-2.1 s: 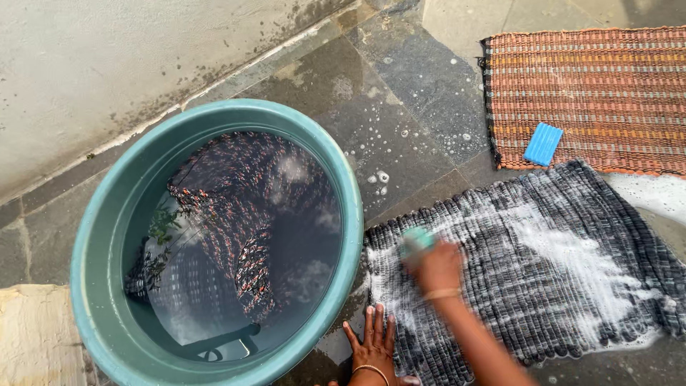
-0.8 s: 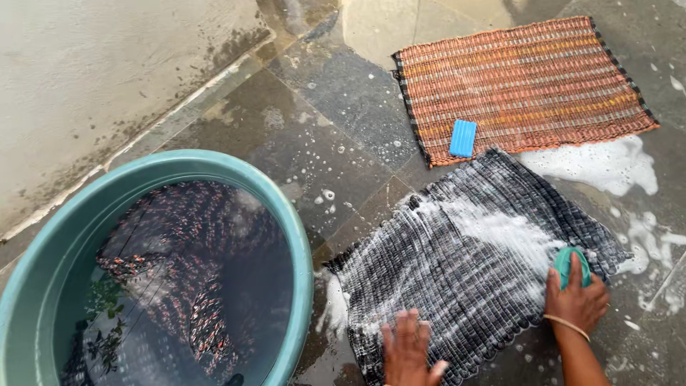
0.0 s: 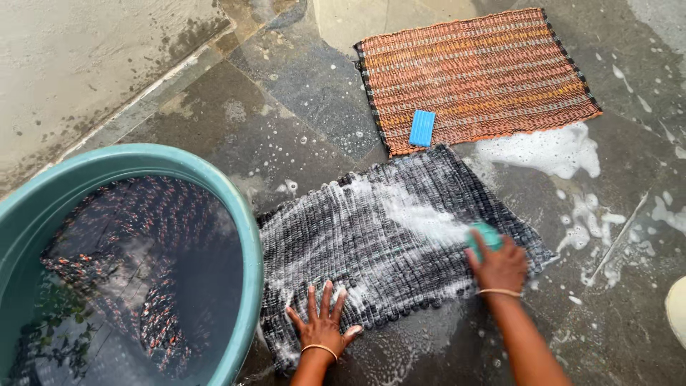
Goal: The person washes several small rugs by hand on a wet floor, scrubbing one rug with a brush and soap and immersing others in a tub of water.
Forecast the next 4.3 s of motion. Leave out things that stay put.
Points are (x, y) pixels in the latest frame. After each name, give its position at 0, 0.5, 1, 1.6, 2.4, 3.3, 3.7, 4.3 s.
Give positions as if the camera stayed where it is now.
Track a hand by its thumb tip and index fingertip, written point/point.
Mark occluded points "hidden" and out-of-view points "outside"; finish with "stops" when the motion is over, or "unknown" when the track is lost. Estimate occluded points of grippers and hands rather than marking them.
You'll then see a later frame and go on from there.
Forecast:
green scrub brush: (485, 240) (466, 248) (419, 246) (458, 224) (546, 237) (496, 212) (544, 208) (467, 207)
black and grey woven rug: (391, 244) (389, 252) (396, 248) (407, 242) (396, 255) (398, 281) (421, 246) (413, 280)
left hand: (362, 332)/(343, 292) (358, 335)/(336, 297) (357, 338)/(334, 297) (364, 333)/(342, 293) (369, 284)/(357, 257) (396, 191)/(390, 186) (392, 243)/(367, 208) (380, 343)/(345, 306)
right hand: (458, 256)/(463, 238) (443, 264)/(444, 240) (408, 263)/(408, 244) (440, 239)/(443, 219) (541, 232)/(569, 230) (484, 231)/(495, 194) (511, 214)/(559, 189) (437, 223)/(447, 205)

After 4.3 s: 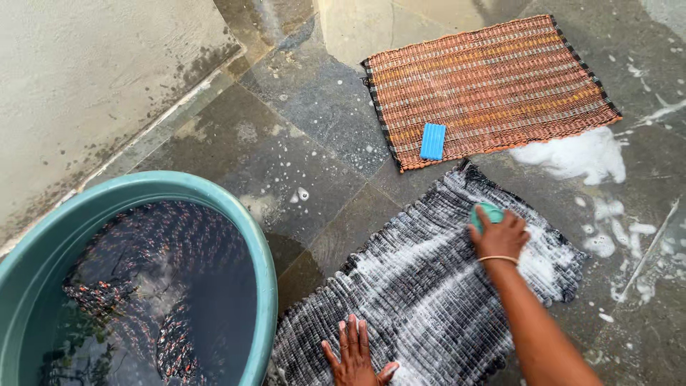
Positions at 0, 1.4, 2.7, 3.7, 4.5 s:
green scrub brush: (486, 218) (372, 254) (503, 215) (384, 240) (353, 300)
black and grey woven rug: (429, 295) (434, 283) (432, 300) (435, 320) (423, 316)
left hand: (396, 360)/(358, 322) (392, 370)/(352, 328) (391, 335)/(364, 318) (359, 363)/(357, 352) (349, 360)/(347, 356)
right hand: (454, 234)/(465, 216) (371, 275)/(359, 257) (484, 223)/(497, 209) (388, 256)/(371, 239) (361, 309)/(351, 284)

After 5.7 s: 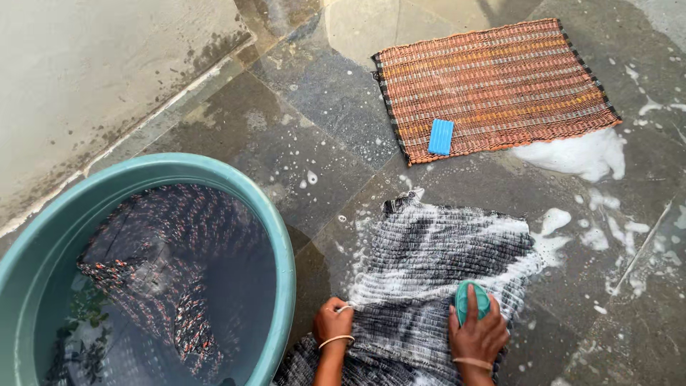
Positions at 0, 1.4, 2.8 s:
green scrub brush: (472, 302) (442, 252) (375, 313)
black and grey woven rug: (423, 311) (378, 218) (378, 218)
left hand: (347, 310)/(345, 310) (378, 346)/(365, 310) outside/(373, 335)
right hand: (453, 307)/(473, 286) (425, 266)/(435, 239) (382, 323)/(374, 295)

